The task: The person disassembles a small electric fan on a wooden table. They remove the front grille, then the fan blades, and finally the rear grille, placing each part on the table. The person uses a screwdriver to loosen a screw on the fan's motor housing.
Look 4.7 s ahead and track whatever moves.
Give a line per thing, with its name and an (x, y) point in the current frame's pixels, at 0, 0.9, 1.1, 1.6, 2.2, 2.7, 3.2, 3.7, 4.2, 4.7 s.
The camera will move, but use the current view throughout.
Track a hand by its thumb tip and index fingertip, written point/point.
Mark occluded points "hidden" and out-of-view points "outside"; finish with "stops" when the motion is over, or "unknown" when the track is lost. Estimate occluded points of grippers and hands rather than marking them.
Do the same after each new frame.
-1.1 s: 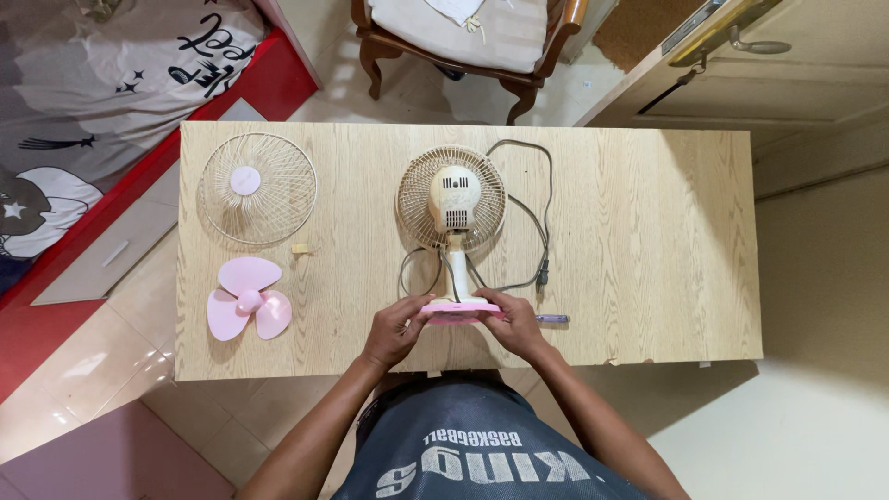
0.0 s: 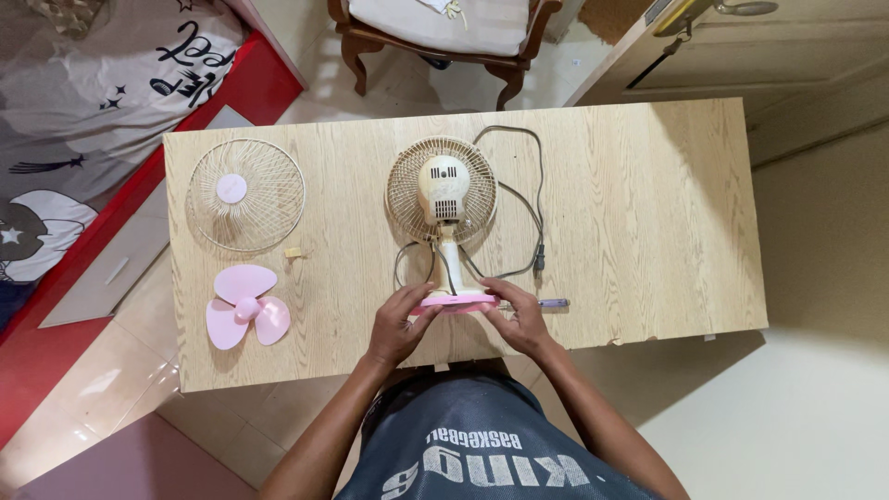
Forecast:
small screwdriver with a purple-blue handle: (547, 303) (539, 306) (541, 304) (551, 271) (487, 227) (466, 197) (451, 159) (446, 156) (439, 147) (433, 147)
left hand: (440, 309)/(432, 284) (489, 312)/(497, 298) (492, 311)/(497, 298) (491, 306)/(491, 294) (431, 250)/(409, 220) (439, 212)/(402, 168) stops
right hand: (486, 306)/(484, 282) (557, 311)/(553, 303) (555, 310)/(554, 304) (551, 285)/(553, 271) (495, 245)/(489, 236) (464, 212)/(465, 192) (452, 166)/(451, 158) (446, 163)/(447, 157) (432, 153)/(435, 150) (435, 158)/(433, 154)

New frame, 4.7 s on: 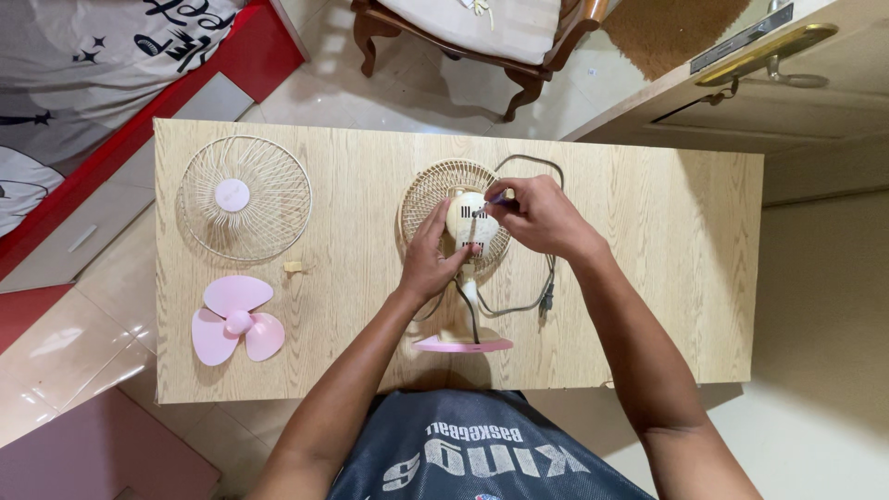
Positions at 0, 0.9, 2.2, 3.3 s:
right hand: (493, 211)/(489, 203) (488, 208)/(500, 200) (491, 211)/(501, 189) (493, 210)/(493, 192)

